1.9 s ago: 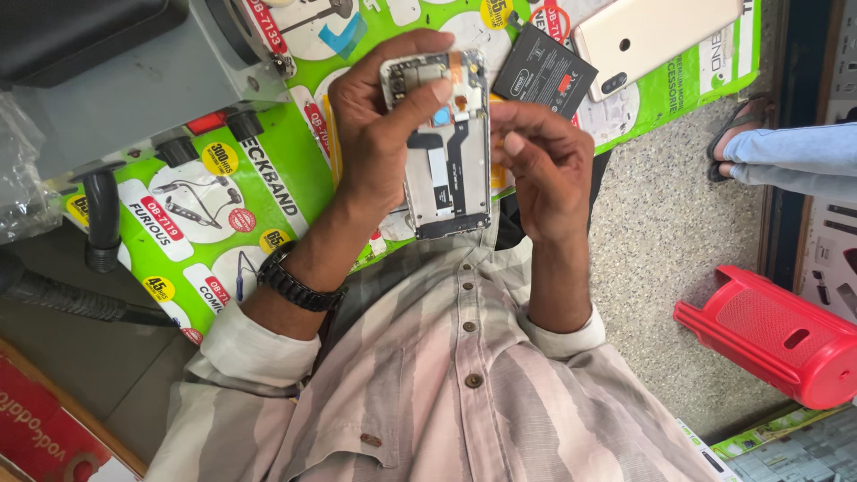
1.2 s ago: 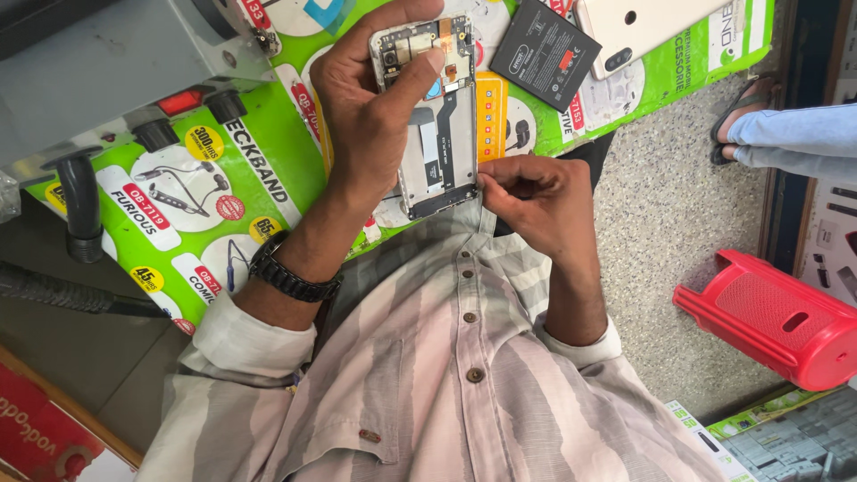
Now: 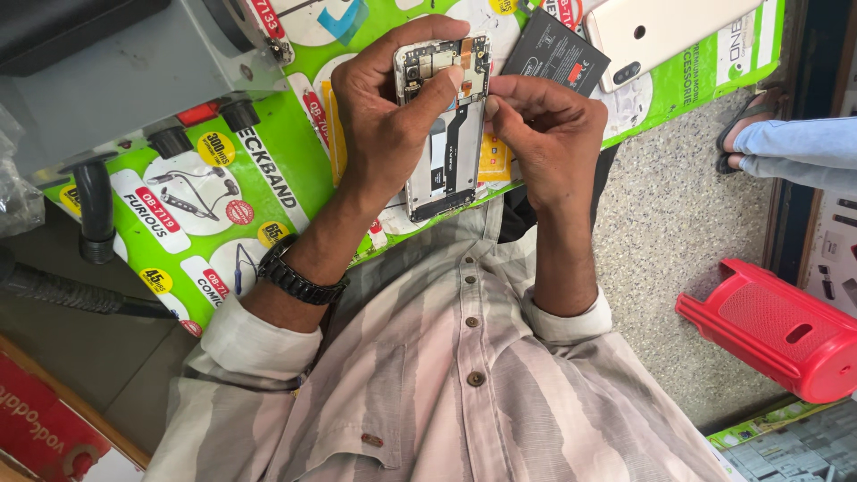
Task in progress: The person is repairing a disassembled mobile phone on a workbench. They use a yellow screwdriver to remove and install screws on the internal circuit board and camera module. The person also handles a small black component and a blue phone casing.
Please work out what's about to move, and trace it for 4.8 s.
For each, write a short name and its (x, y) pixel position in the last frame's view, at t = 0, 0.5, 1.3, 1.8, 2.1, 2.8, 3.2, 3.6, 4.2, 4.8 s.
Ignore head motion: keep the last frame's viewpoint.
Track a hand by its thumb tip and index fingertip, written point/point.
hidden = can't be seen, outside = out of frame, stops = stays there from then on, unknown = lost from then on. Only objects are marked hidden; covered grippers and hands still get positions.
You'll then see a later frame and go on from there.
opened phone chassis with circuit board: (443, 129) (442, 130) (447, 137) (455, 139) (434, 116) (466, 110) (478, 145) (418, 155) (422, 156) (431, 153)
black phone battery: (554, 58) (554, 58) (554, 58) (554, 58) (554, 58) (554, 58) (554, 58) (554, 58) (550, 82) (655, 26)
left hand: (453, 75)/(458, 31) (452, 77)/(456, 33) (447, 82)/(455, 29) (464, 90)/(475, 47) (435, 60)/(429, 14) (441, 90)/outside (437, 134)/outside (358, 214)/(369, 147) (360, 203)/(372, 152) (368, 207)/(370, 155)
right hand: (490, 102)/(492, 84) (495, 103)/(492, 85) (509, 111)/(509, 101) (508, 102)/(508, 105) (492, 118)/(500, 79) (477, 192)/(519, 127) (509, 215)/(516, 158) (472, 196)/(449, 158) (564, 143)/(580, 66) (650, 78)/(668, 43)

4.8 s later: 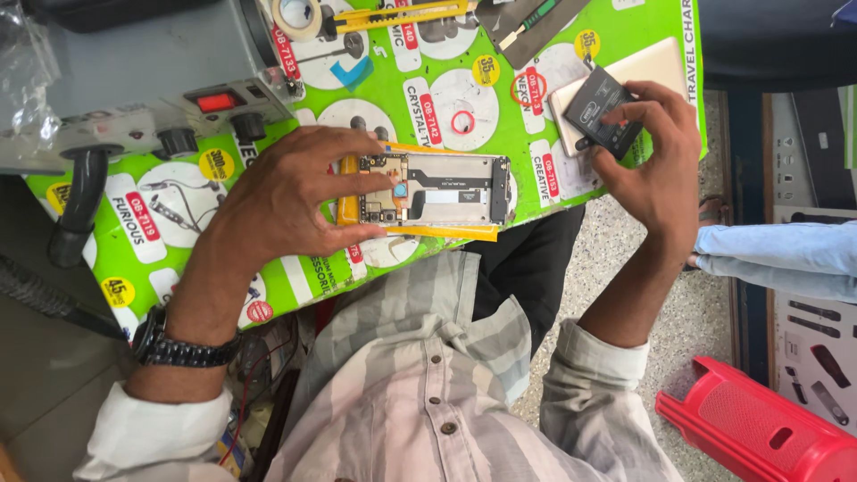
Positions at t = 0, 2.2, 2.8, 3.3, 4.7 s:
opened phone chassis with circuit board: (433, 189) (470, 187) (468, 190) (469, 189) (474, 185)
black phone battery: (605, 112) (594, 95) stops
left hand: (373, 232)/(383, 185) (397, 245)/(419, 186) (399, 246)/(419, 188) (398, 242)/(415, 189) (402, 234)/(422, 177)

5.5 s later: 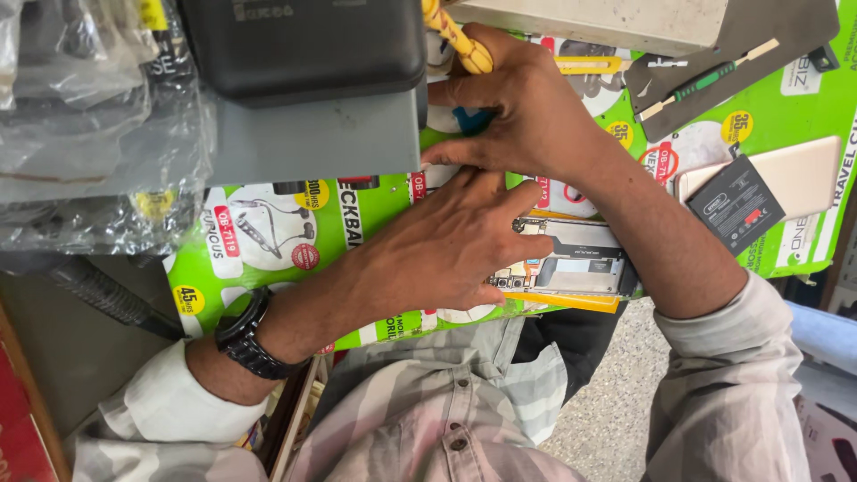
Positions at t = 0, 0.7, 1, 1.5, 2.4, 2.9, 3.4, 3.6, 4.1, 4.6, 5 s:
yellow screwdriver: (458, 40) (565, 45) (727, 82) (603, 104) (624, 93) (644, 100) (616, 90) (611, 88) (606, 90) (632, 88) (649, 100)
small black magnet with screws: hidden (506, 126) (621, 151) (544, 159) (550, 146) (540, 145) (533, 148) (530, 147) (531, 150) stops
left hand: (495, 298)/(537, 250) (499, 300)/(521, 252) (539, 261)/(568, 188) (537, 182)/(550, 144) (543, 164)/(545, 136) (535, 162)/(538, 133) (532, 163)/(536, 139) stops
right hand: (433, 163)/(433, 93) (521, 149)/(514, 107) (631, 162)/(635, 131) (553, 158)/(554, 159) (571, 136)/(566, 142) (557, 150)/(568, 133) (545, 149)/(559, 135) (547, 149)/(560, 138) (540, 151)/(554, 139) (563, 152)/(577, 136) (569, 158)/(578, 138)

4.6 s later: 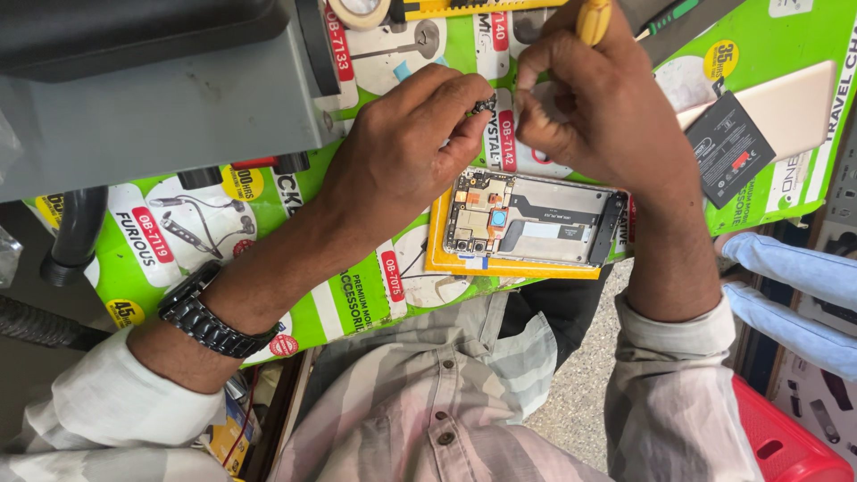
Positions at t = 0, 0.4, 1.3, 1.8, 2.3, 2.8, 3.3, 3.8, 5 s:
yellow screwdriver: (593, 21) (614, 35) (578, 51) (646, 27) (713, 21) (620, 47) (601, 27) (589, 32) (592, 44)
small black magnet with screws: (482, 106) (486, 104) (479, 109) (480, 99) (486, 98) (484, 99) (483, 97) (485, 100) (476, 84)
left hand: (480, 124)/(482, 97) (482, 122)/(484, 95) (483, 126)/(476, 62) (476, 117)/(483, 84) (482, 116)/(485, 87) (481, 114)/(483, 84) (481, 113)/(484, 84) (478, 116)/(481, 87) (493, 132)/(485, 110)
right hand: (520, 106)/(534, 85) (528, 112)/(535, 88) (505, 120)/(509, 96) (560, 98)/(561, 76) (607, 72)/(618, 19) (550, 98)/outside (542, 74)/outside (531, 78)/outside (532, 96)/outside

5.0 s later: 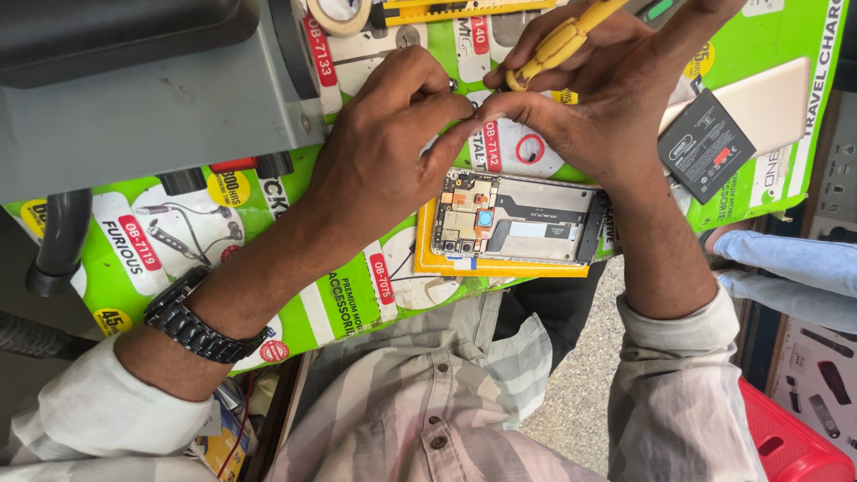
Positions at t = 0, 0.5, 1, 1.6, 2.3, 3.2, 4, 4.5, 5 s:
yellow screwdriver: (562, 44) (580, 54) (584, 63) (599, 62) (643, 174) (606, 183) (590, 207) stops
left hand: (470, 133)/(461, 112) (465, 131)/(456, 117) (469, 128)/(455, 113) (471, 143)/(463, 80) (460, 231)/(447, 227) (453, 230)/(455, 218) (452, 231)/(462, 219) stops
right hand: (509, 98)/outside (514, 88)/outside (501, 99)/(646, 9) (520, 97)/(701, 19) (567, 163)/(780, 176) (539, 182)/(695, 187) (577, 215)/(685, 210) (583, 212)/(669, 206) (568, 212)/(654, 210)

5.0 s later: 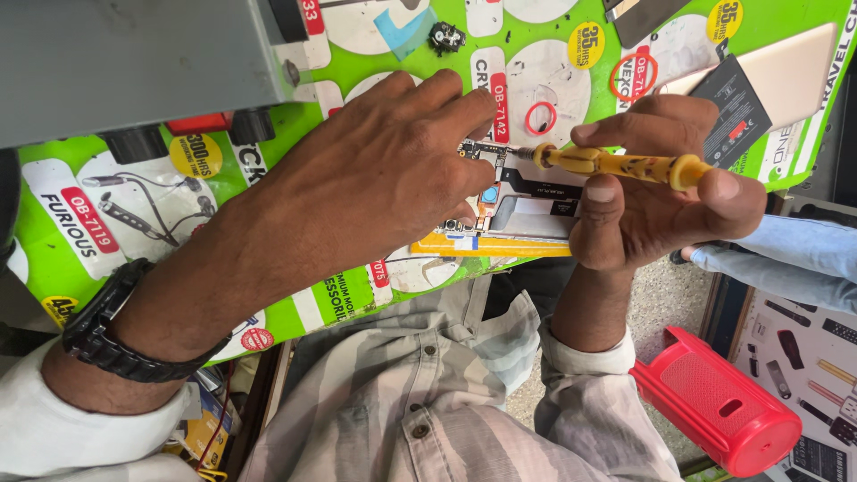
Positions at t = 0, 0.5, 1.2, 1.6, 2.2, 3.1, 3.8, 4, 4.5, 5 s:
right hand: (588, 174)/(697, 172) (590, 172)/(705, 175) (564, 175)/(729, 189) (565, 194)/(704, 178) (562, 193)/(701, 180) (555, 194)/(717, 188) (587, 191)/(700, 180) (580, 178)/(692, 180) (591, 170)/(697, 171) (558, 185)/(704, 189)

